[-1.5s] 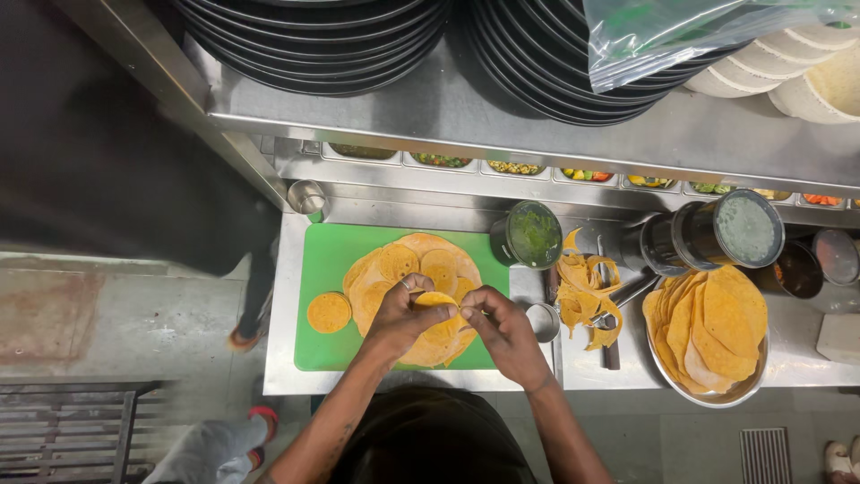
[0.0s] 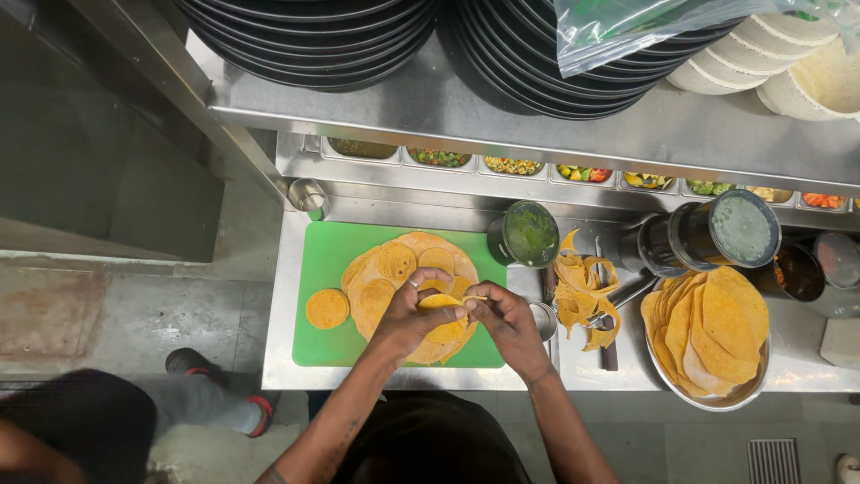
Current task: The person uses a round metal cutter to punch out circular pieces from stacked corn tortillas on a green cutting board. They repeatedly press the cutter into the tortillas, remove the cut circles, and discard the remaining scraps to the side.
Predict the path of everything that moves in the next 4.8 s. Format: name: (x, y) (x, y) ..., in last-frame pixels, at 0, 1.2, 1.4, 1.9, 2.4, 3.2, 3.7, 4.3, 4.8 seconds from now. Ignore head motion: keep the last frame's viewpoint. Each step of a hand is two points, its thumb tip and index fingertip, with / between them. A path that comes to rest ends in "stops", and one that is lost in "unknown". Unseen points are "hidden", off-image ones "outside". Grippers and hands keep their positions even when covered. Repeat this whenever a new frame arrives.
small round tortilla cutout: (439, 304) (421, 302) (412, 316) (323, 306) stops
thick bunch of tortilla rounds: hidden hidden hidden hidden (431, 322) (430, 327) (431, 327) (436, 284) (433, 267)
thin tortilla scrap: (472, 300) (457, 304) (453, 311) (579, 298) hidden hidden hidden hidden hidden
left hand: (460, 314)/(448, 283) (439, 302)/(415, 286) (426, 321)/(410, 307) (317, 301)/(315, 299) (313, 308)/(305, 306) (393, 344)/(378, 323) (396, 346)/(393, 335) (377, 311)/(369, 294) (380, 312)/(377, 297)
right hand: (467, 304)/(463, 303) (454, 316)/(455, 309) (453, 318)/(453, 316) (583, 292)/(587, 296) (595, 303)/(606, 295) (431, 341)/(435, 309) (432, 342)/(439, 311) (439, 291)/(442, 275) (440, 277)/(441, 255)

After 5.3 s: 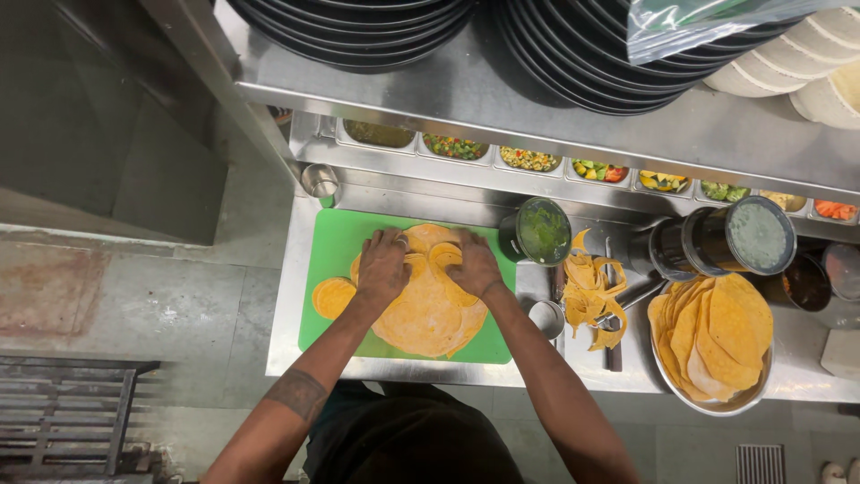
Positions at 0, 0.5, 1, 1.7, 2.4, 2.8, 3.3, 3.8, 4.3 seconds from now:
thick bunch of tortilla rounds: (446, 255) (453, 260) (452, 261) (459, 291) (467, 293) (480, 288) (466, 302) (459, 285) (444, 293)
left hand: (405, 267)/(405, 249) (414, 266)/(413, 247) (410, 262)/(414, 240) (410, 263)/(416, 237) (409, 267)/(423, 238) (406, 266)/(417, 239) (408, 262)/(420, 225) (435, 273)/(445, 259) (414, 268)/(443, 267)
right hand: (449, 269)/(455, 233) (456, 264)/(460, 250) (454, 260)/(467, 226) (468, 298)/(469, 280) (474, 299)/(480, 285) (488, 291)/(487, 279) (475, 305)/(469, 290) (474, 281)/(459, 265) (438, 289)/(454, 264)

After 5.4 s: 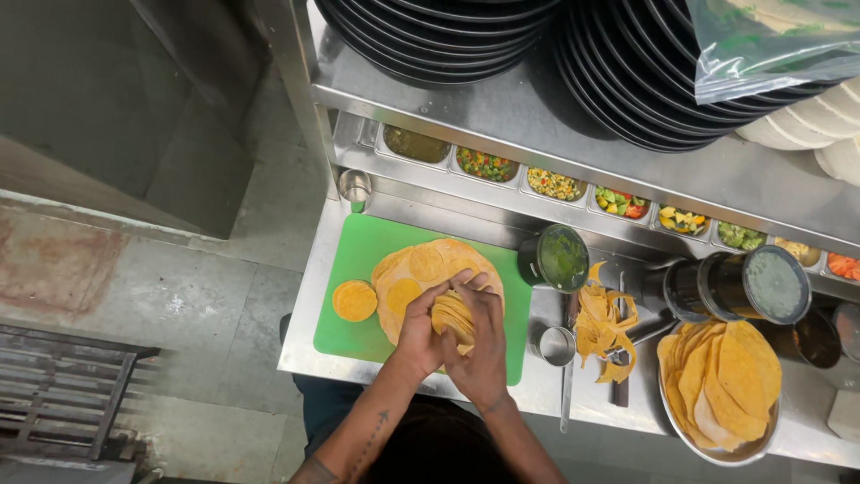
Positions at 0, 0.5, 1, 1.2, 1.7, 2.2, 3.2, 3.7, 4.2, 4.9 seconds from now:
small round tortilla cutout: (355, 300) (355, 300) (355, 300) (355, 300) (361, 298) (373, 304) hidden hidden hidden hidden
short stack of tortilla rounds: (355, 301) (355, 301) (355, 301) (355, 301) (363, 299) (375, 305) hidden hidden hidden hidden
thick bunch of tortilla rounds: (453, 316) (448, 308) (421, 326) (409, 322) (416, 314) (411, 317) (413, 304) (411, 309) stops
left hand: (441, 284)/(468, 273) (429, 276)/(458, 264) (395, 309)/(417, 304) (360, 316)/(342, 305) (354, 309)/(346, 280) (367, 297)/(373, 290) (390, 279)/(415, 269) (380, 279)/(409, 268) (389, 283)/(414, 274) (384, 296)/(408, 290)
right hand: (447, 327)/(459, 288) (432, 323)/(458, 285) (415, 323)/(416, 299) (411, 319)/(409, 299) (418, 313)/(417, 294) (416, 315)/(409, 297) (408, 323)/(420, 274) (392, 336)/(413, 312) (398, 323)/(399, 305) (402, 331)/(421, 279)

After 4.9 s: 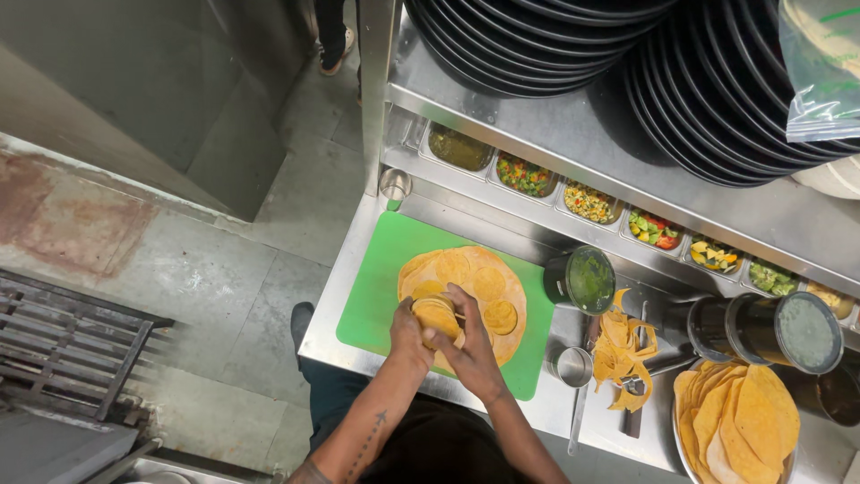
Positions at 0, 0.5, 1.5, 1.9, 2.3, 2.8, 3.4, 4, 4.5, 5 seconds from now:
thick bunch of tortilla rounds: (437, 320) (446, 315) (447, 316) (427, 330) (420, 314) (419, 300) (396, 241) (381, 244) (382, 247) (391, 236)
left hand: (408, 300)/(431, 298) (427, 292)/(446, 289) (421, 287)/(446, 288) (399, 309)/(423, 302) (395, 298)/(413, 298) (411, 293)/(405, 274) (393, 233)/(388, 220) (358, 244)/(349, 239) (353, 242)/(354, 238) (396, 297)/(383, 282)
right hand: (427, 336)/(450, 288) (444, 325)/(465, 286) (436, 334)/(475, 287) (437, 329)/(440, 301) (426, 330)/(419, 298) (434, 300)/(420, 277) (403, 239)/(408, 220) (381, 272)/(369, 222) (385, 266)/(368, 231) (459, 269)/(468, 238)

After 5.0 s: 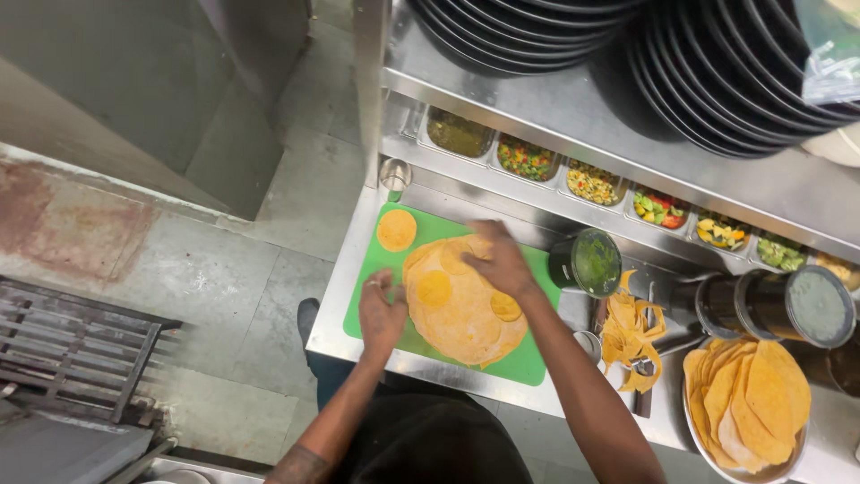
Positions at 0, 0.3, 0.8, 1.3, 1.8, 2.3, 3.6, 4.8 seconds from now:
left hand: (401, 288)/(387, 273) (427, 306)/(413, 284) (429, 306)/(418, 281) (442, 307)/(429, 265) (433, 286)/(426, 275) (435, 299)/(435, 267) (419, 302)/(418, 261) (430, 292)/(429, 282)
right hand: (463, 257)/(470, 226) (517, 309)/(526, 297) (521, 313)/(535, 301) (498, 297)/(520, 282) (480, 277)/(507, 258) (481, 277)/(506, 256) (433, 290)/(441, 281) (447, 263)/(466, 236)

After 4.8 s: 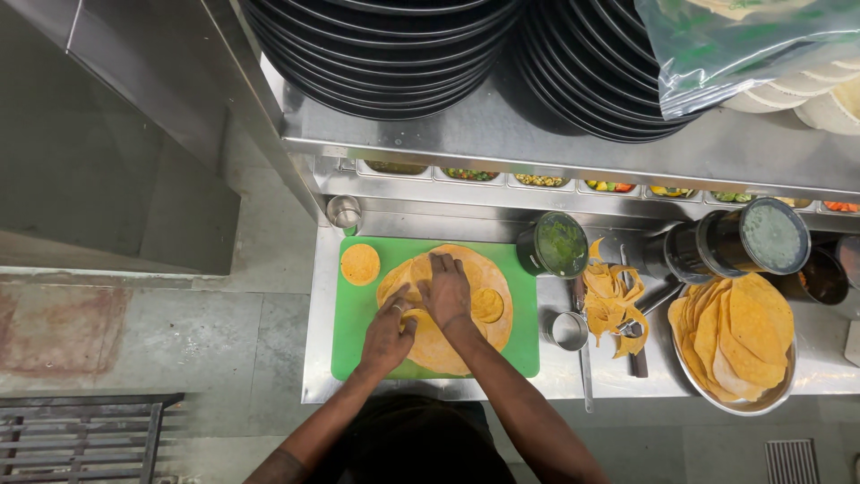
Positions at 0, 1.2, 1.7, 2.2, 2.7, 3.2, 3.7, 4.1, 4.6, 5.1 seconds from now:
few yellow tortilla rounds: (414, 319) (418, 320) (418, 319) (417, 322) (417, 322) (420, 319) (417, 306) (411, 294) (359, 261) (364, 260)
small round tortilla cutout: (423, 270) (423, 270) (426, 268) (427, 273) (427, 272) (447, 269) (418, 302) (411, 291) (359, 260) (364, 260)
left hand: (412, 319)/(410, 309) (412, 322)/(410, 310) (411, 322)/(409, 310) (409, 325)/(409, 313) (409, 325)/(409, 311) (412, 316)/(409, 306) (393, 292)/(411, 297) (403, 298)/(406, 298) (350, 261)/(346, 264) (352, 263)/(337, 248)
right hand: (421, 284)/(432, 253) (427, 272)/(442, 253) (426, 272)/(431, 259) (433, 269)/(434, 260) (434, 271)/(433, 262) (458, 263)/(459, 260) (428, 295)/(428, 289) (421, 304)/(415, 280) (428, 295)/(434, 273) (490, 303)/(495, 296)

